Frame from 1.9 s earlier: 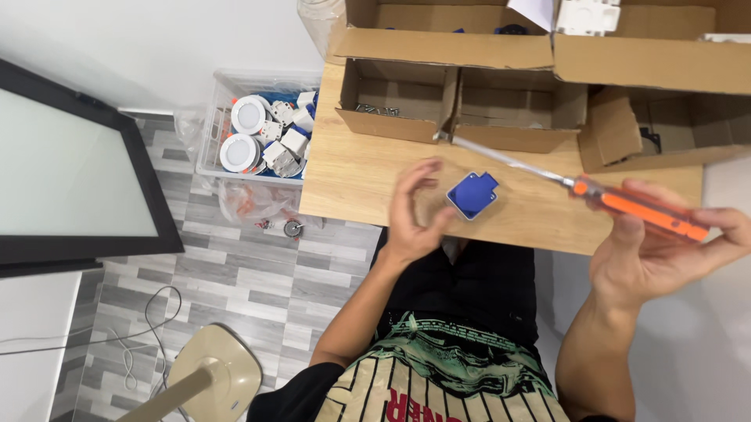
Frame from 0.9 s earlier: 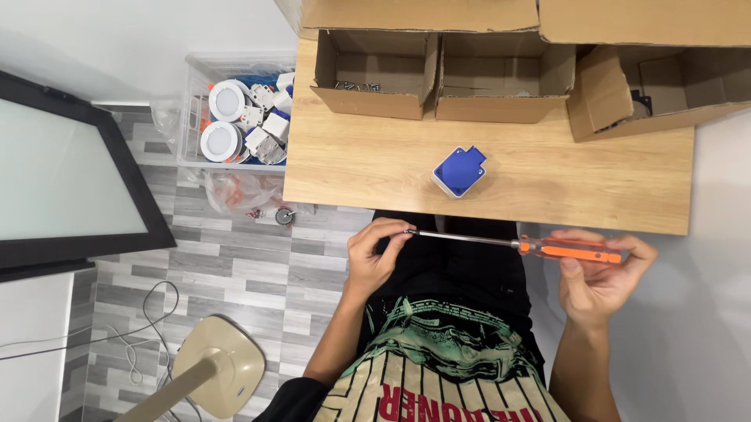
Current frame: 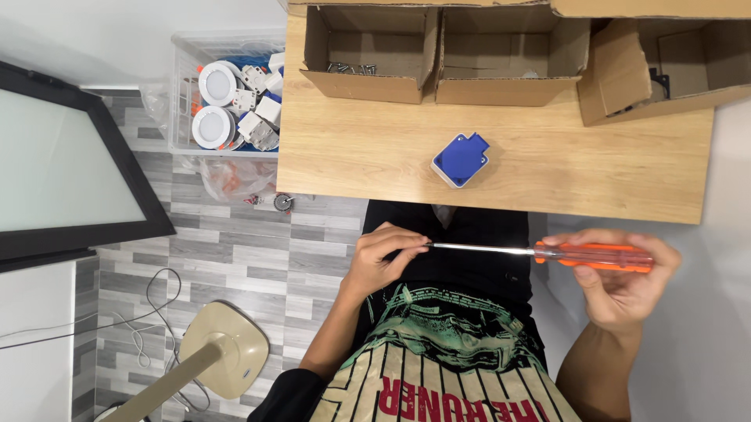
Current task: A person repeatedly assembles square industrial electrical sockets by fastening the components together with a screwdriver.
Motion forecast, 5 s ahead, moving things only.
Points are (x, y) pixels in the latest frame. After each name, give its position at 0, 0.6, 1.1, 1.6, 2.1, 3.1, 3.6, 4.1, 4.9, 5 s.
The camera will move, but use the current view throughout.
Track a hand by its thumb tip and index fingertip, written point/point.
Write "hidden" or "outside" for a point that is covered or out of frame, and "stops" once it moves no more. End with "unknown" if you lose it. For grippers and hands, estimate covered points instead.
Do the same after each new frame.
orange-handled screwdriver: (543, 252) (609, 240) (586, 176) (548, 175) (534, 177) (526, 192) (520, 192) (520, 188) (517, 185) (516, 184)
small metal screw: (427, 245) (461, 229) (463, 197) stops
left hand: (428, 256)/(428, 252) (441, 207)/(459, 173) (467, 201)/(476, 150) (475, 205)/(475, 150) stops
right hand: (581, 273)/(630, 252) (681, 269)/(689, 230) (647, 183)/(746, 116) (564, 182)/(619, 121) (507, 216)/(556, 140) (553, 205)/(551, 156) (537, 209)/(532, 163) (489, 220)/(537, 160) (489, 177)/(549, 143) (489, 175)/(550, 142)

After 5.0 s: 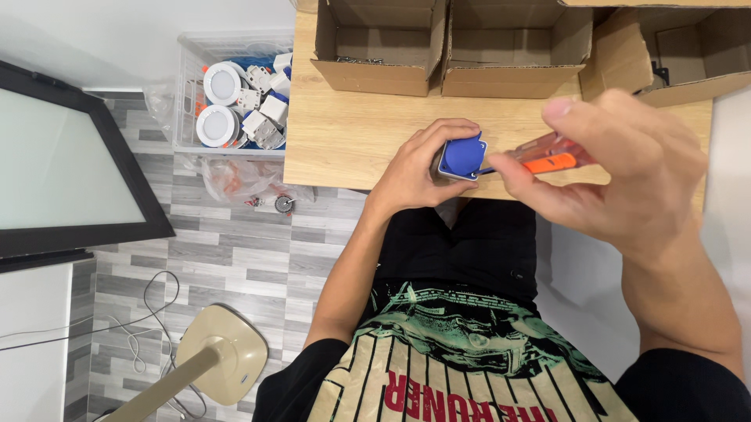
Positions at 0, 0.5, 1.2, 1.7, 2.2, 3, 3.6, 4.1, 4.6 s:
right hand: (498, 154)/(559, 117) (513, 176)/(537, 152) (540, 187)/(546, 122) (501, 183)/(544, 114) (521, 181)/(557, 112) (495, 214)/(525, 147) (503, 189)/(538, 116) (529, 179)/(547, 123) (552, 182)/(550, 122)

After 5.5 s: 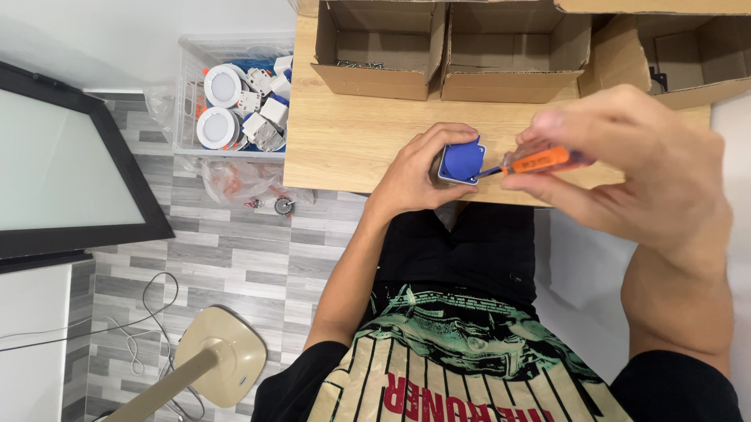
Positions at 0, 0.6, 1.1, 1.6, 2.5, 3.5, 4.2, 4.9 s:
orange-handled screwdriver: (526, 162) (520, 162) (524, 155) (523, 159) (498, 61) (449, 63) (544, 156) (555, 231)
small metal screw: (473, 178) (472, 178) (473, 177) (465, 165) hidden hidden hidden hidden
small metal screw: hidden hidden hidden hidden hidden (355, 39) (396, 124) (411, 205)
left hand: (484, 199)/(477, 145) (484, 199)/(478, 146) (485, 199)/(473, 147) (482, 197)/(469, 146) (474, 188)/(474, 140) (474, 168)/(476, 130) (394, 157)/(375, 130) (403, 212)/(408, 204)
right hand: (512, 184)/(537, 131) (521, 180)/(545, 131) (504, 178)/(572, 114) (526, 188)/(569, 106) (550, 81)/(569, 55) (479, 80)/(494, 61) (598, 177)/(663, 165) (612, 256)/(667, 251)

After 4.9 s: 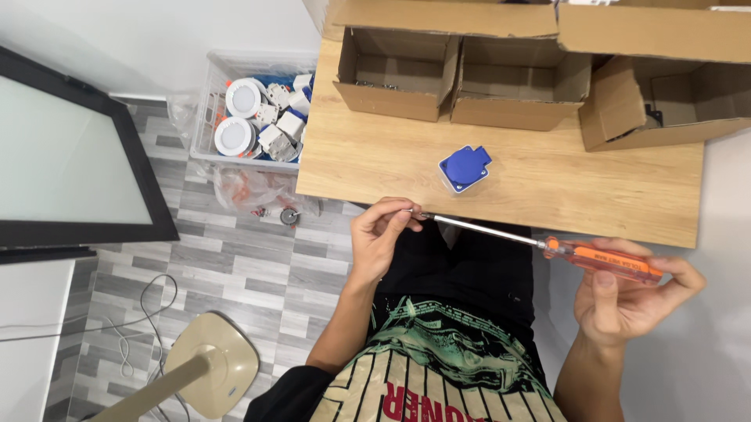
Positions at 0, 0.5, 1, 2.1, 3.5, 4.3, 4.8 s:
orange-handled screwdriver: (554, 247) (554, 244) (632, 257) (584, 191) (558, 204) (547, 199) (549, 201)
blue and white square socket: (464, 169) (464, 169) (464, 169) (473, 186) stops
small metal screw: (418, 215) (422, 216) (460, 241) (477, 198) stops
left hand: (410, 220)/(415, 213) (418, 222)/(426, 217) (441, 202)/(457, 180) (479, 216)/(475, 170) (484, 217)/(470, 173) stops
right hand: (608, 274)/(660, 272) (604, 269)/(653, 264) (723, 285)/(676, 267) (636, 213)/(704, 148) (523, 224)/(604, 192) (543, 228)/(592, 173) (531, 223)/(597, 186)

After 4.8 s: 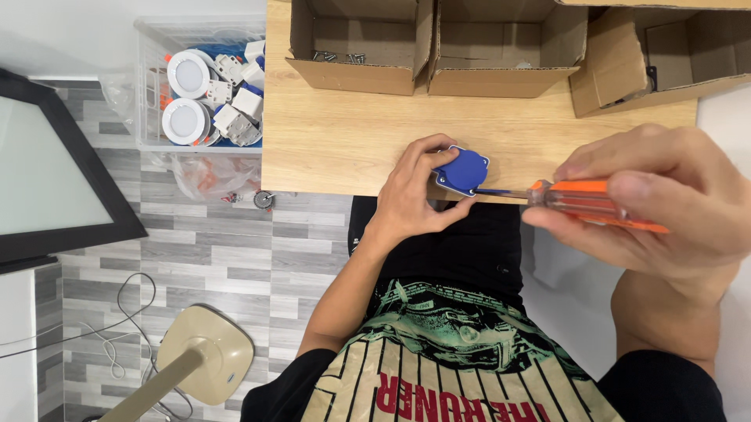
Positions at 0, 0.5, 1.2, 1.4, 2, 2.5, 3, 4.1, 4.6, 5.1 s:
orange-handled screwdriver: (556, 197) (553, 201) (549, 198) (549, 198) (546, 198) (549, 202) (546, 205) (546, 195) (539, 196) (543, 203)
small metal screw: (473, 191) (472, 192) (474, 192) (477, 192) (477, 191) (480, 193) (480, 194) (485, 194) (482, 193) (489, 196)
right hand: (532, 218)/(619, 184) (551, 230)/(612, 199) (544, 224)/(606, 186) (525, 208)/(590, 178) (520, 220)/(576, 182) (531, 237)/(582, 193) (566, 230)/(581, 194) (560, 226)/(569, 164) (504, 227)/(560, 173) (515, 231)/(556, 188)

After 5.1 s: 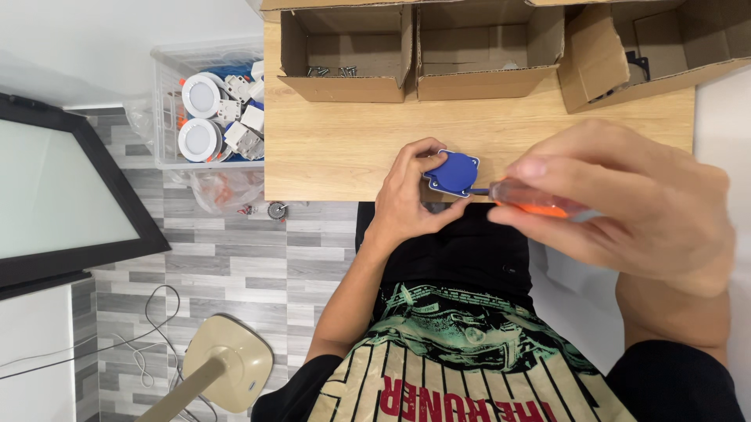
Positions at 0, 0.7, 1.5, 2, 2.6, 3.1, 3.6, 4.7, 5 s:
orange-handled screwdriver: (516, 196) (514, 203) (504, 201) (518, 183) (536, 219) (595, 133) (527, 143) (523, 138) (519, 136)
blue and white square socket: (453, 173) (452, 175) (452, 174) (449, 178) (447, 176) (438, 168) (438, 165) (440, 154) (440, 154)
left hand: (469, 204)/(444, 162) (471, 206)/(444, 163) (471, 205)/(444, 162) (472, 207)/(438, 165) (472, 203)/(436, 165) (432, 205)/(454, 153) (463, 201)/(442, 140) (542, 59)/(530, 49) (589, 48)/(514, 76)
right hand: (494, 225)/(525, 180) (492, 231)/(520, 200) (510, 228)/(512, 194) (500, 221)/(558, 157) (552, 281)/(540, 204) (637, 148)/(715, 131) (556, 167)/(567, 154) (546, 160)/(559, 150) (545, 165)/(557, 151)

